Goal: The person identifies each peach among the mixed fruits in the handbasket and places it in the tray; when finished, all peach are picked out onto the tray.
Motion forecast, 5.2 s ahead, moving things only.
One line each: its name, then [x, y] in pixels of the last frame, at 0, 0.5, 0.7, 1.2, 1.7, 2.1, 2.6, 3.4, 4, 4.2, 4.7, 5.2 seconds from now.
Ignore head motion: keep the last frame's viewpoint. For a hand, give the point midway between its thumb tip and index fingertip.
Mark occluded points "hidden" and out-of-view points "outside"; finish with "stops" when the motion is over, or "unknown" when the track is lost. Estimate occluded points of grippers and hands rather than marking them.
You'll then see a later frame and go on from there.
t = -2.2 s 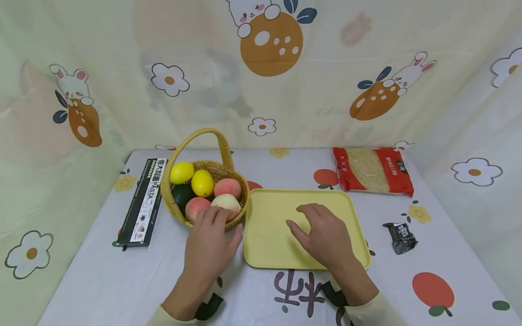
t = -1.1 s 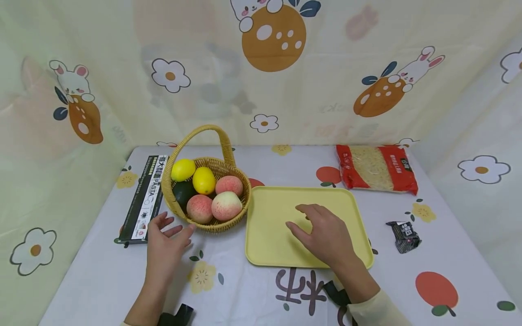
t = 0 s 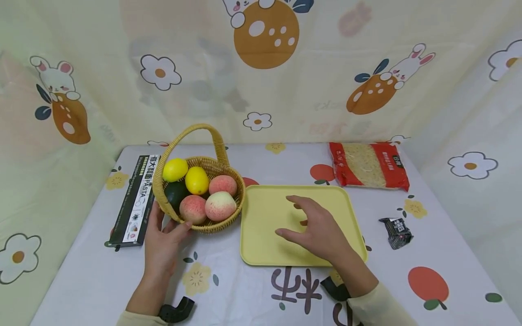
right hand: [289, 213] [269, 208] [260, 207] [245, 207] [232, 208] [223, 208] [219, 212] [216, 214] stops

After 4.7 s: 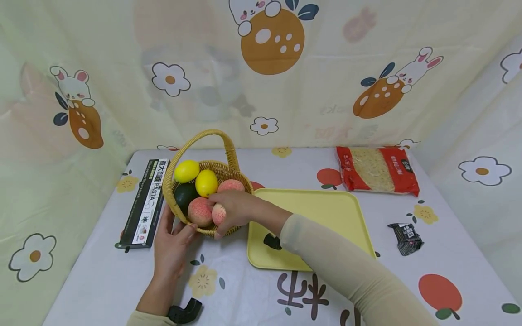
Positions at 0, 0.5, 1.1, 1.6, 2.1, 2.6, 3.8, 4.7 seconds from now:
pale cream and pink peach: [223, 214] [221, 212] [224, 213] [228, 212] [236, 208] [253, 203] [264, 194] [264, 200]
right hand: [223, 222] [223, 220] [224, 217] [228, 217] [236, 211] [252, 207] [264, 197] [265, 202]

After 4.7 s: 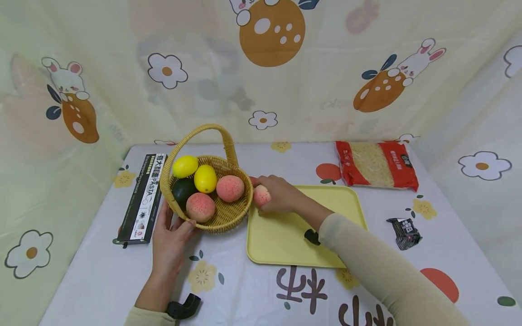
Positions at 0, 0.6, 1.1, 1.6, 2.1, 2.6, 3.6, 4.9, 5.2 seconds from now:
right hand: [264, 198] [269, 196] [266, 195] [268, 193] [275, 189] [281, 191] [258, 197] [231, 193] [229, 192]

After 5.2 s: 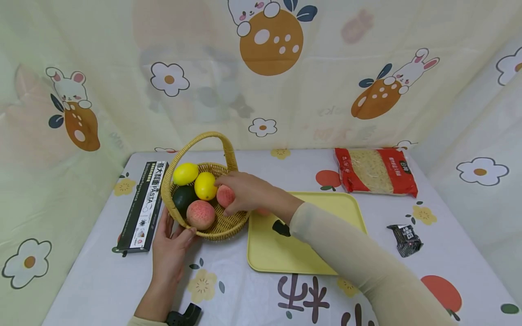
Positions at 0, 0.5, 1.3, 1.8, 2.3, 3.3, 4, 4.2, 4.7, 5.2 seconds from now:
pink peach: [228, 197] [226, 197] [225, 209] [227, 211] [227, 210] [225, 211] [225, 209] [225, 208] [228, 207] [230, 207]
right hand: [229, 198] [230, 202] [235, 216] stops

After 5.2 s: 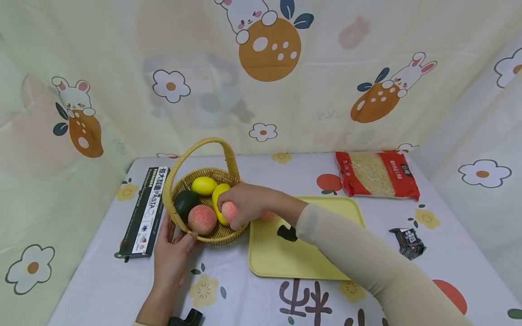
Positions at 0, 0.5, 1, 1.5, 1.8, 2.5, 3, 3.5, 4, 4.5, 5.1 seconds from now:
pink peach: [231, 211] [234, 211] [238, 208] [245, 207] [250, 205] [275, 203] [291, 202] [303, 201] [300, 205] [296, 206] [294, 207]
right hand: [239, 218] [239, 217] [243, 214] [247, 212] [252, 211] [273, 209] [289, 206] [301, 205] [299, 205] [296, 206] [295, 209]

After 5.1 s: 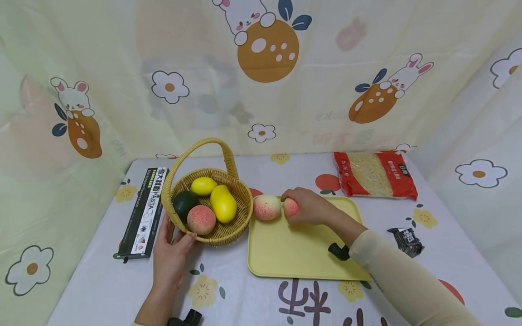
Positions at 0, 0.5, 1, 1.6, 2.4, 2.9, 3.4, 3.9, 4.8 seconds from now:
right hand: [294, 209] [291, 209] [290, 207] [298, 206] [310, 205] [310, 207] [277, 213] [244, 215] [209, 221]

